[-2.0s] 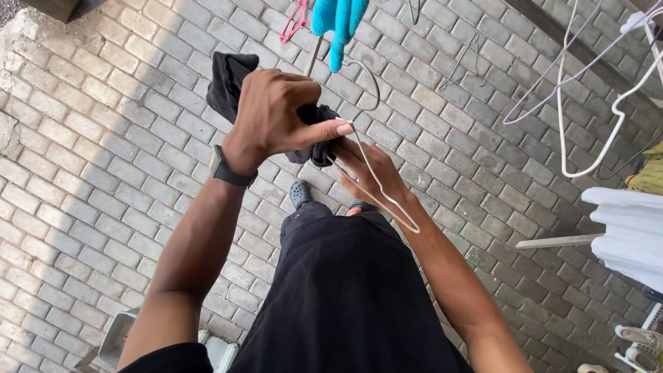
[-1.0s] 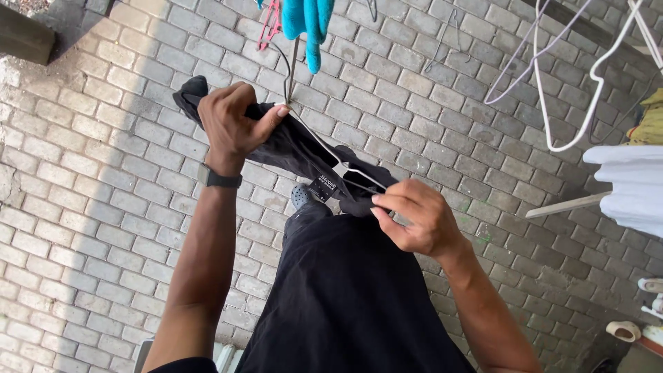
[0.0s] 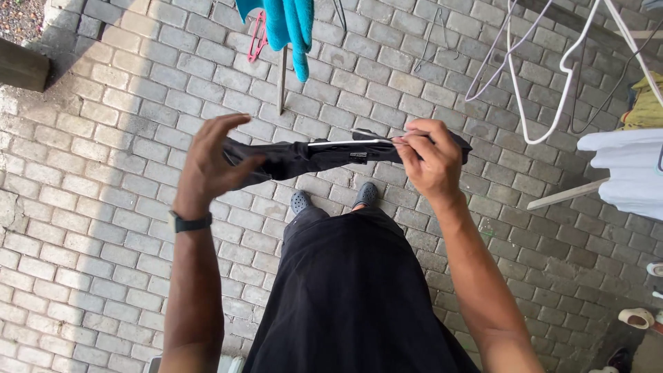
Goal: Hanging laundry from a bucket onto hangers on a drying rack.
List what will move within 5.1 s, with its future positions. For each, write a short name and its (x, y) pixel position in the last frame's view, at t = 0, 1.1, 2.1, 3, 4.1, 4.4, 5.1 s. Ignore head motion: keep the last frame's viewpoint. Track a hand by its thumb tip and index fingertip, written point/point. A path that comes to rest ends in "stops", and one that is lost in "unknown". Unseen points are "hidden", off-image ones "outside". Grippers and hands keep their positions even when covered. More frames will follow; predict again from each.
black T-shirt with neck label: (337, 155) (334, 160) (338, 178) (356, 171) (343, 176) (338, 166) (265, 126)
white wire hanger: (352, 142) (310, 128) (349, 124) (350, 130) (386, 122) (347, 117) (279, 118)
left hand: (259, 152)/(250, 129) (258, 144)/(263, 135) (252, 174)/(241, 176) (301, 174)/(288, 162) (249, 180)/(247, 162) (272, 164)/(239, 171) (307, 142)/(295, 122)
right hand: (397, 138)/(408, 139) (411, 148)/(431, 141) (447, 115)/(450, 136) (450, 128)/(451, 148) (480, 126)/(474, 149) (454, 115)/(449, 142) (332, 175)/(350, 182)

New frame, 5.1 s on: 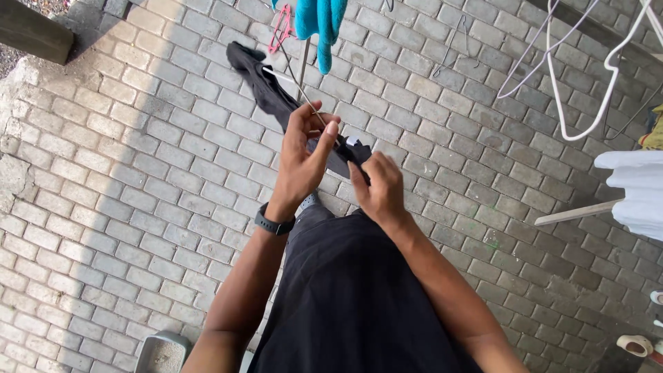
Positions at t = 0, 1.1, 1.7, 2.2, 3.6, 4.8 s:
black T-shirt with neck label: (290, 109) (292, 139) (316, 135) (314, 143) (256, 140) (102, 20)
white wire hanger: (306, 102) (272, 105) (300, 100) (301, 104) (247, 94) outside
left hand: (331, 127)/(321, 107) (267, 111)/(259, 107) (299, 91)/(284, 102) (301, 104)/(280, 115) (169, 161)/(158, 152) (47, 106)/(41, 103)
right hand: (350, 164)/(367, 173) (298, 165)/(295, 162) (314, 159)/(313, 155) (379, 99)/(392, 94) (305, 97)/(328, 100) outside

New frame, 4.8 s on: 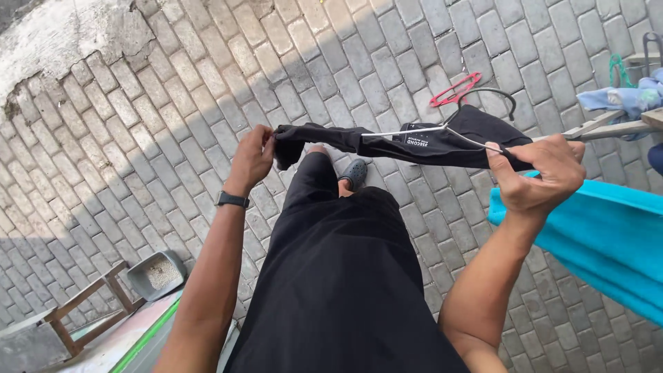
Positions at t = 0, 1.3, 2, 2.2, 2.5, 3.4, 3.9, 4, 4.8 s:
black T-shirt with neck label: (399, 147) outside outside outside outside outside outside outside outside
white wire hanger: (443, 130) outside outside outside outside outside outside outside outside
left hand: (275, 136)/(272, 130) outside outside outside outside outside outside outside outside
right hand: (493, 145)/(509, 156) outside outside outside outside outside outside outside outside

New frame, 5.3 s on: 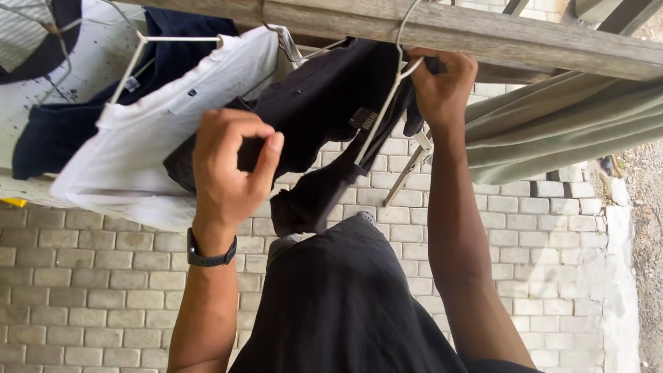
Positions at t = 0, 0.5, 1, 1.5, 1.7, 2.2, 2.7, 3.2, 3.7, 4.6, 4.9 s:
black T-shirt with neck label: (347, 171) (353, 172) (352, 157) (352, 163) (354, 161) (353, 157) (348, 157) (355, 154) (349, 172) stops
white wire hanger: (397, 83) (387, 92) (385, 104) (389, 97) (408, 75) (399, 78) (410, 67) (400, 70) (392, 80) stops
black T-shirt on dark wire hanger: (300, 109) (296, 114) (307, 110) (283, 119) (283, 119) (283, 119) (283, 119) (303, 117) (294, 128) stops
white T-shirt on white hanger: (161, 130) (161, 130) (161, 130) (161, 130) (161, 130) (161, 130) (161, 130) (161, 130) (161, 130) (207, 110) (204, 106)
left hand: (287, 136)/(274, 135) (259, 101)/(259, 95) (262, 106)/(264, 100) (311, 197)/(295, 159) (310, 228)/(300, 181) (273, 191)/(270, 175) (224, 202)/(215, 180) (219, 145)/(209, 128) (186, 118)/(170, 107) (171, 87)/(168, 63) (173, 87)/(163, 58)
right hand: (416, 54)/(410, 50) (398, 91)/(379, 71) (405, 48)/(401, 85) (410, 52)/(391, 76) (449, 53)/(419, 56) (432, 59)/(430, 61) (426, 57)/(418, 46) (415, 81)/(420, 63) (322, 94)/(315, 86) (275, 63)/(270, 55) (280, 71)/(271, 67)

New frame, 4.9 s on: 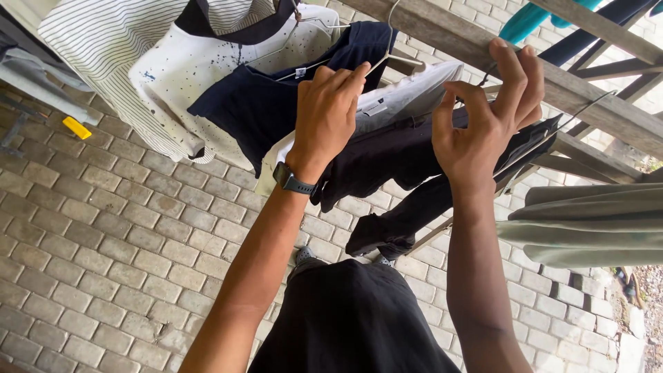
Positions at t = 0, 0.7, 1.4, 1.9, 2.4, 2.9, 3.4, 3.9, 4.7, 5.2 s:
white T-shirt on white hanger: (373, 109) (354, 116) (367, 110) (361, 118) (361, 118) (361, 118) (361, 118) hidden hidden hidden
navy shirt on wire hanger: (269, 98) (304, 89) (280, 91) (280, 91) (280, 91) hidden hidden hidden hidden hidden
left hand: (359, 87)/(367, 64) (261, 69)/(261, 56) (310, 116)/(302, 121) (343, 165)/(338, 147) (367, 207)/(363, 180) (457, 335)/(454, 318) outside outside (555, 303)/(548, 305) (579, 177)/(572, 181)
right hand: (453, 102)/(447, 97) (459, 108)/(451, 103) (450, 115)/(444, 115) (450, 152)/(449, 149) (501, 244)/(498, 236) outside outside outside outside outside/(659, 231)

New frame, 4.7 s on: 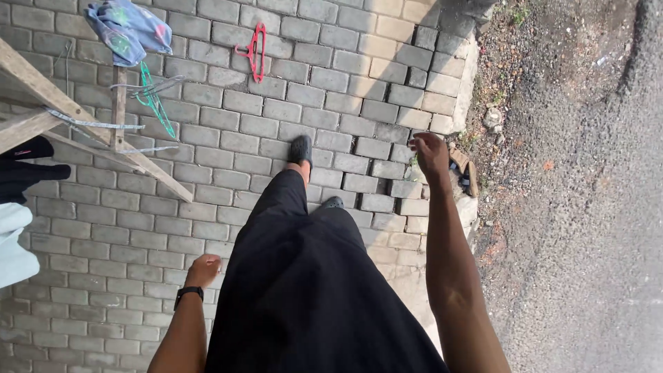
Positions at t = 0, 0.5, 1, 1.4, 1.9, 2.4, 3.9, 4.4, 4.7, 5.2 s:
left hand: (222, 258)/(224, 259) (255, 98)/(255, 103) outside outside outside outside outside outside outside outside
right hand: (416, 142)/(411, 142) (392, 135)/(391, 141) outside outside outside outside outside outside outside outside

